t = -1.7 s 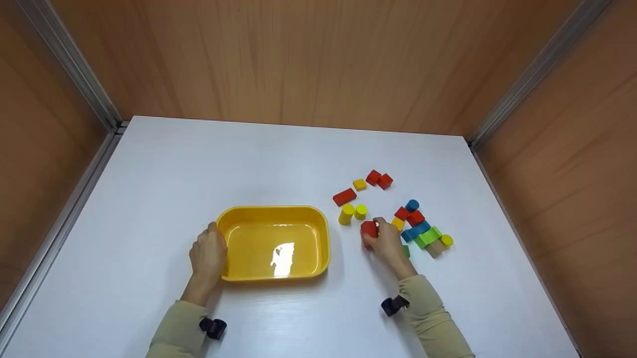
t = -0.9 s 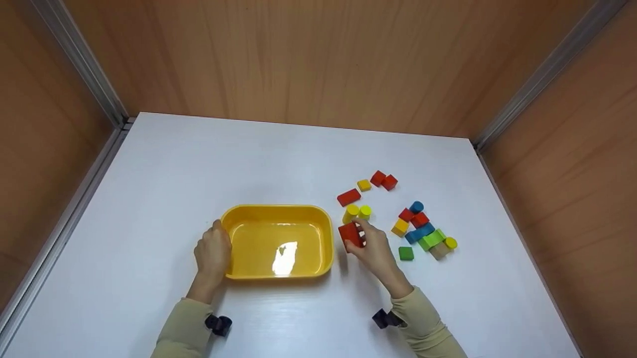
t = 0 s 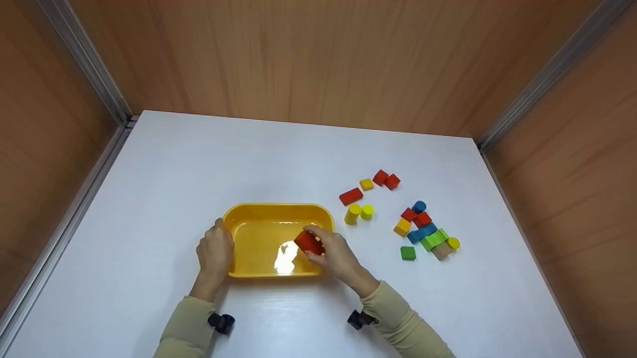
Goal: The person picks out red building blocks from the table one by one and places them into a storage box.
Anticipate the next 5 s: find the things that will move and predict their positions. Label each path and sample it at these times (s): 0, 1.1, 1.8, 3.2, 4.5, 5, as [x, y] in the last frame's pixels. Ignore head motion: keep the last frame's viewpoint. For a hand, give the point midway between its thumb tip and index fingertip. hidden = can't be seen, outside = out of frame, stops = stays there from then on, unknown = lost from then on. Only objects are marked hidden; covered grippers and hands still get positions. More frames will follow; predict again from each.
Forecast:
thick red rectangular block: [309, 244] [297, 254] stops
right hand: [299, 241] [288, 251] [289, 250] [348, 238] [407, 215] [416, 216]

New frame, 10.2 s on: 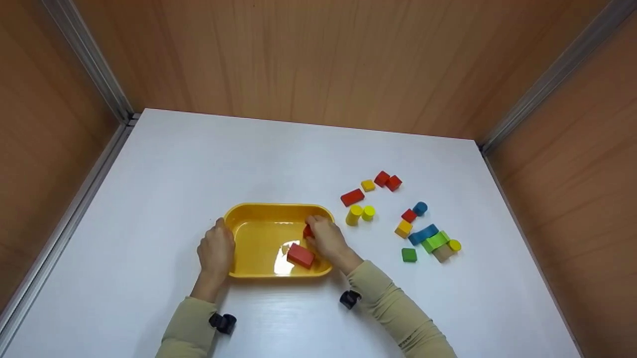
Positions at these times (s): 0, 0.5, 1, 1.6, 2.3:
right hand: [302, 232] [304, 233] [306, 232] [332, 225] [375, 214]

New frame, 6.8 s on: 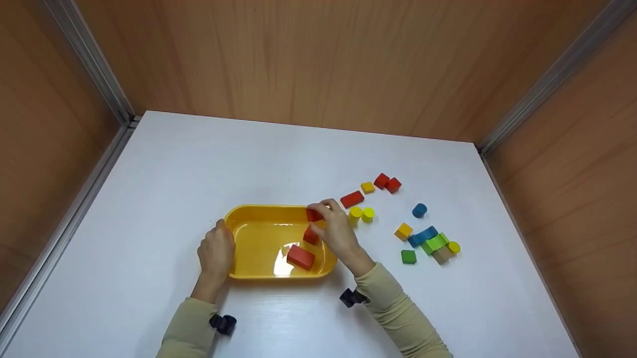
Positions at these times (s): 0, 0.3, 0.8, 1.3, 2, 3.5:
small red square block: [314, 214] [299, 221] [288, 228] stops
right hand: [304, 216] [289, 224] [279, 230] [278, 232] [282, 229] [339, 192]

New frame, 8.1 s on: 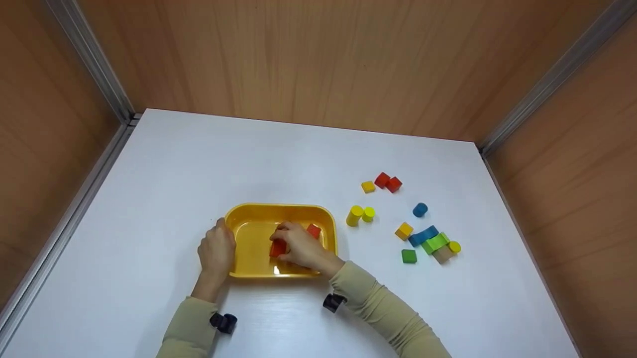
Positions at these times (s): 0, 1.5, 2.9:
right hand: [269, 249] [274, 247] [370, 213]

